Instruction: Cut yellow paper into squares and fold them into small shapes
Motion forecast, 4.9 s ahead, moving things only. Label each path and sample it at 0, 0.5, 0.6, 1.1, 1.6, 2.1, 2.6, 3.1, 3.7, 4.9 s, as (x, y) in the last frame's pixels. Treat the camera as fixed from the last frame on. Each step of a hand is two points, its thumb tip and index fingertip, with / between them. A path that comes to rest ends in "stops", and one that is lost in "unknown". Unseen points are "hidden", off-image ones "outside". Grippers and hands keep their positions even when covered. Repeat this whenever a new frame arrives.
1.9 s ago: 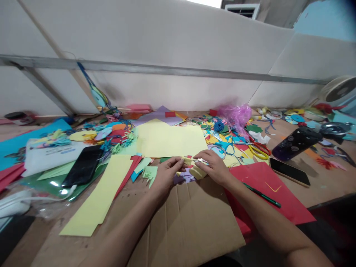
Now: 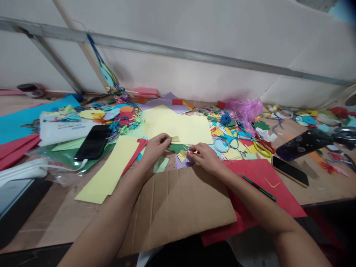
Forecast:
small folded yellow paper piece: (175, 139) (182, 148) (183, 148) (185, 146) (185, 144) (188, 144) (187, 146) (187, 146) (183, 148) (183, 151)
left hand: (171, 139)/(171, 143) (177, 149)/(173, 149) (181, 151)/(177, 149) (189, 151)/(184, 148) (188, 147)/(181, 145) (190, 148)/(187, 147) (187, 144)/(184, 148) (187, 146)/(184, 151) (180, 142)/(181, 145) (108, 136)/(94, 130)
right hand: (190, 153)/(189, 152) (188, 146)/(187, 148) (190, 145)/(189, 146) (189, 147)/(186, 150) (188, 146)/(187, 141) (189, 144)/(194, 147) (187, 146)/(191, 149) (187, 146)/(191, 150) (187, 148)/(191, 154) (187, 154)/(185, 146)

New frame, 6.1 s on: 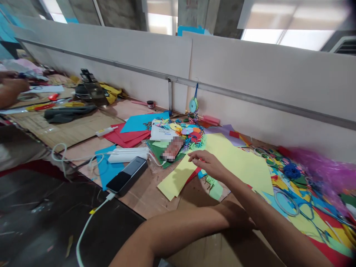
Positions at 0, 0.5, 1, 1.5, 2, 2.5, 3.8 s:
right hand: (193, 160)/(189, 163) (171, 163)/(170, 168) (218, 150)/(215, 149) (266, 193)/(264, 191) (264, 195)/(261, 194) stops

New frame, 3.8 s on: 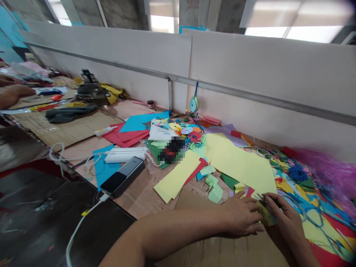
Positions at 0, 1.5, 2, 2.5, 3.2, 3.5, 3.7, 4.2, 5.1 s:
small metal scissors: (261, 198) (261, 198) (262, 198) (261, 198) (262, 198) (262, 198) (262, 198) (284, 218) (289, 221)
left hand: (265, 231)/(259, 220) (265, 232)/(258, 220) (265, 231)/(259, 220) (265, 231)/(259, 220) (264, 231)/(259, 220) (264, 231)/(258, 220) (262, 229)/(259, 219) (251, 191)/(251, 190) (239, 187)/(236, 186)
right hand: (266, 198)/(263, 197) (266, 198)/(263, 198) (266, 198)/(263, 197) (266, 198)/(263, 197) (266, 198)/(263, 197) (266, 198)/(263, 197) (265, 196)/(263, 196) (309, 200)/(303, 197) (293, 215)/(287, 214)

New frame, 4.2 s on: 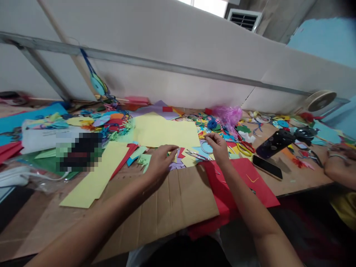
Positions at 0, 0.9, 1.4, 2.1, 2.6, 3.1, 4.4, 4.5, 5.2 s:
small folded yellow paper piece: (173, 152) (172, 153) hidden hidden (182, 152) (189, 156) stops
left hand: (176, 150)/(178, 150) (172, 152)/(171, 153) (172, 159)/(172, 155) (173, 156)/(173, 159) (184, 151)/(181, 154) (190, 155)/(188, 157) (195, 156)/(194, 161) (195, 157)/(196, 160) (191, 152)/(192, 153)
right hand: (206, 137)/(205, 137) (205, 151)/(202, 153) unknown

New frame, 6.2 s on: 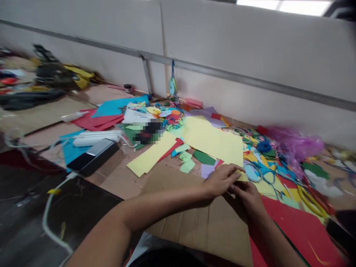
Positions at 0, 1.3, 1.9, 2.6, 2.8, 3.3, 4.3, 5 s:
small folded yellow paper piece: (243, 177) hidden (185, 155) stops
long yellow paper strips: (153, 154) (153, 154) (145, 154) (153, 153) (155, 152) (155, 151) (160, 145) (164, 141)
left hand: (240, 174)/(244, 173) (192, 153)/(195, 149) (178, 145)/(181, 142) (162, 148)/(154, 140) (159, 144)/(153, 137) (162, 135)/(157, 128) (165, 156)/(159, 141) (160, 150)/(158, 143)
right hand: (228, 184)/(226, 180) (258, 173)/(252, 179) (255, 174)/(249, 180) (255, 173)/(249, 179) (255, 173)/(249, 179) (255, 173)/(248, 177) (235, 161)/(237, 155) (235, 161)/(237, 156)

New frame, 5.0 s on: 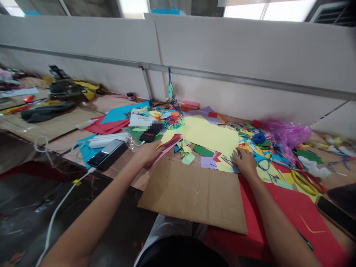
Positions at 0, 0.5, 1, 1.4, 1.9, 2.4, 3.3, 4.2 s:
large yellow paper sheet: (211, 136) (211, 136) (209, 135) (213, 134) (210, 173) (212, 203) (208, 199) (211, 201)
long yellow paper strips: (166, 139) (167, 141) (167, 141) (157, 150) stops
left hand: (164, 147)/(162, 141) (163, 152)/(164, 146) (170, 151)/(169, 144) (194, 159)/(197, 143) (205, 183)/(217, 181) (193, 200)/(192, 202) (207, 174)/(206, 167) (209, 178)/(206, 170)
right hand: (233, 153)/(234, 148) (231, 152)/(237, 143) (233, 148)/(237, 139) (243, 140)/(242, 135) (245, 201)/(248, 182) (243, 219)/(238, 208) (231, 198)/(233, 190) (233, 199)/(237, 186)

